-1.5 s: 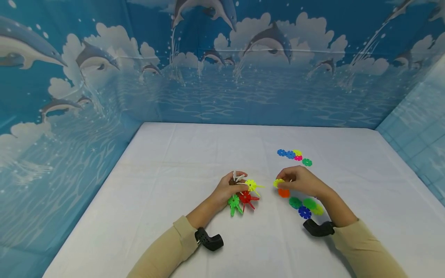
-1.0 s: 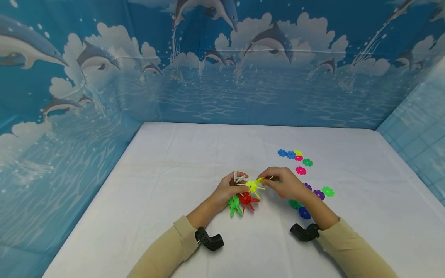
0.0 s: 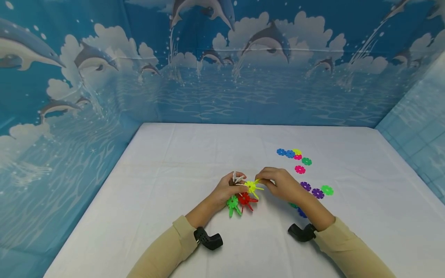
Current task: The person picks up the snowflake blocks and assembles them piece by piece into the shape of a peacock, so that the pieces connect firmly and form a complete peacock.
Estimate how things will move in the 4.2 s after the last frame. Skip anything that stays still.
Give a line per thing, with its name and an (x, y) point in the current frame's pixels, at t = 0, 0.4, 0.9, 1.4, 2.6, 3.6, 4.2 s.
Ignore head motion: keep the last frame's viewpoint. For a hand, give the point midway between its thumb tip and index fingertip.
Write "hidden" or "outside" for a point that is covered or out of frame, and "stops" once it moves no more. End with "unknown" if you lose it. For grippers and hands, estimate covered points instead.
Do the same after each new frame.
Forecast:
multicolored snowflake block peacock assembly: (242, 195) (242, 195) (242, 196) (241, 197) (250, 198) stops
yellow snowflake block: (257, 181) (257, 182) (257, 184) (256, 186) (266, 186) stops
light blue snowflake block: (290, 154) (290, 154) (290, 154) (290, 154) hidden (284, 159) (266, 169)
right hand: (265, 182) (264, 183) (264, 187) (263, 189) (290, 157) (293, 157) (274, 169)

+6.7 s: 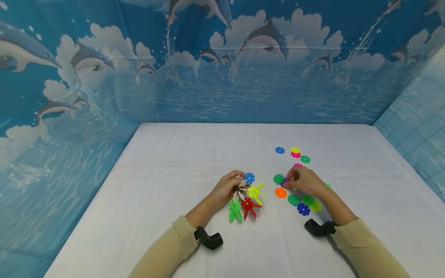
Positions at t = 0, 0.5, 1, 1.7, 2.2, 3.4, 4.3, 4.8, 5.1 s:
multicolored snowflake block peacock assembly: (245, 198) (246, 199) (247, 201) (248, 205) (250, 203) (250, 203) (250, 204) (249, 205) (248, 207)
light blue snowflake block: (250, 178) (251, 180) (250, 181) (251, 185) (251, 183) (252, 183) (253, 184) (252, 187) (252, 188)
purple snowflake block: (286, 182) (276, 175) (260, 179) (258, 183) (260, 182) (261, 182) (262, 183) (261, 186) (261, 189)
purple snowflake block: (304, 184) (304, 184) (304, 184) (304, 184) hidden (304, 183) (261, 177) (256, 181) (254, 184)
left hand: (252, 178) (254, 182) (253, 183) (255, 186) stops
right hand: (293, 182) (285, 174) (268, 179) (265, 187) (279, 176) (306, 184) (269, 175) (263, 179) (263, 184)

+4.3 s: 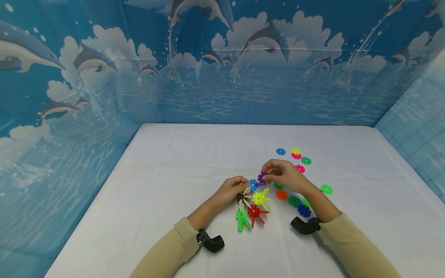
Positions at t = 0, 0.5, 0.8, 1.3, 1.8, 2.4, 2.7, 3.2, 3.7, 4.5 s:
purple snowflake block: (263, 184) (262, 187) (261, 190) (264, 191) (263, 189) (263, 187) (263, 185) (263, 183) (266, 191) (266, 200)
purple snowflake block: (262, 178) (257, 182) (255, 185) (258, 186) (259, 183) (260, 181) (260, 178) (260, 176) (266, 184) (268, 191)
purple snowflake block: (318, 192) (318, 192) (318, 192) (318, 192) (318, 192) (318, 192) (317, 192) (313, 191) (280, 180) (264, 186)
right hand: (270, 176) (264, 180) (264, 185) (265, 185) (286, 181) (316, 190) (323, 194) (319, 189) (287, 179) (272, 185)

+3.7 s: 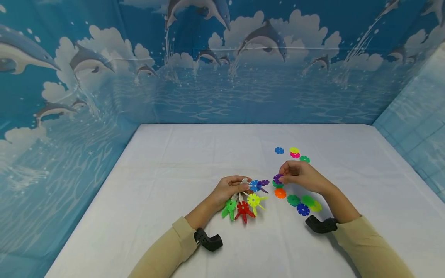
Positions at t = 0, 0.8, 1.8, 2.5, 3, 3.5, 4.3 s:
multicolored snowflake block peacock assembly: (245, 200) (243, 203) (240, 214) (240, 213) (240, 213) (244, 201) (243, 200)
light blue snowflake block: (255, 185) (257, 193) (252, 201) (252, 201) (251, 200) (258, 193) (257, 191)
purple snowflake block: (264, 191) (265, 199) (259, 208) (260, 207) (260, 207) (265, 201) (263, 199)
purple snowflake block: (264, 183) (266, 191) (261, 199) (261, 198) (262, 198) (268, 194) (267, 192)
purple snowflake block: (278, 179) (262, 186) (256, 193) (256, 193) (256, 194) (266, 187) (265, 186)
left hand: (258, 183) (259, 187) (257, 200) (256, 196) (259, 195) (255, 189) (255, 187)
right hand: (286, 178) (270, 184) (264, 194) (263, 193) (265, 194) (281, 184) (298, 197)

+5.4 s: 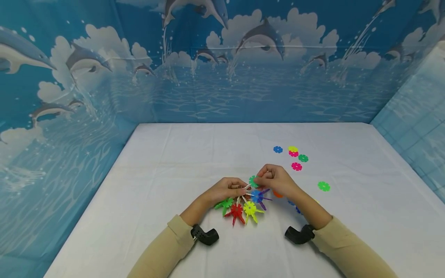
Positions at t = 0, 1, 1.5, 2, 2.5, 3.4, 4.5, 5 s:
purple snowflake block: (267, 199) (267, 198) (267, 196) (267, 193) stops
light green snowflake block: (324, 186) (324, 186) (324, 186) (324, 186) (323, 185) (262, 177) stops
left hand: (255, 190) (254, 191) (254, 190) (254, 189) (253, 188) (254, 181) stops
right hand: (263, 179) (262, 179) (292, 173) (322, 176) (328, 186) (271, 177) (267, 182) (291, 183)

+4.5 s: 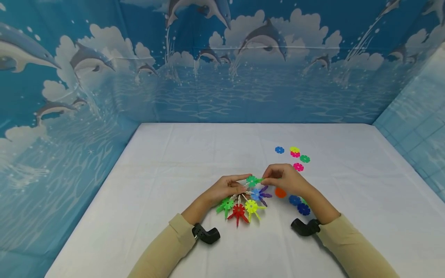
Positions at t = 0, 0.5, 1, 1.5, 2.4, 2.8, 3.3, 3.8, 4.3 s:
multicolored snowflake block peacock assembly: (243, 199) (244, 198) (244, 198) (243, 198) (242, 199) (241, 202) (243, 189) (228, 168) (226, 171)
light blue snowflake block: (257, 195) (256, 192) (256, 192) (256, 194) (256, 196) (255, 198) (252, 179) (224, 158) (218, 164)
purple snowflake block: (264, 202) (264, 199) (264, 199) (264, 201) (263, 203) (262, 206) (261, 182) (229, 152) hidden
purple snowflake block: (267, 195) (267, 192) (267, 191) (267, 194) (267, 196) (265, 198) (261, 175) (224, 151) hidden
purple snowflake block: (264, 188) (264, 186) (263, 185) (264, 187) (264, 189) (263, 191) (255, 171) (218, 152) hidden
teal green snowflake block: (252, 181) (251, 179) (251, 179) (251, 181) (253, 183) (252, 185) (244, 169) (213, 163) (210, 169)
light green snowflake block: (259, 181) (260, 179) (260, 178) (261, 180) (262, 184) (261, 186) (250, 166) (213, 156) (208, 164)
light green snowflake block: (305, 201) (305, 201) (309, 200) (301, 193) (260, 179) (256, 180) (244, 163) (207, 159) (203, 166)
left hand: (255, 183) (255, 181) (256, 181) (255, 182) (255, 184) (255, 186) (247, 175) (230, 164) (229, 170)
right hand: (269, 182) (293, 183) (313, 200) (305, 191) (269, 176) (265, 178) (269, 167) (279, 163) (286, 159)

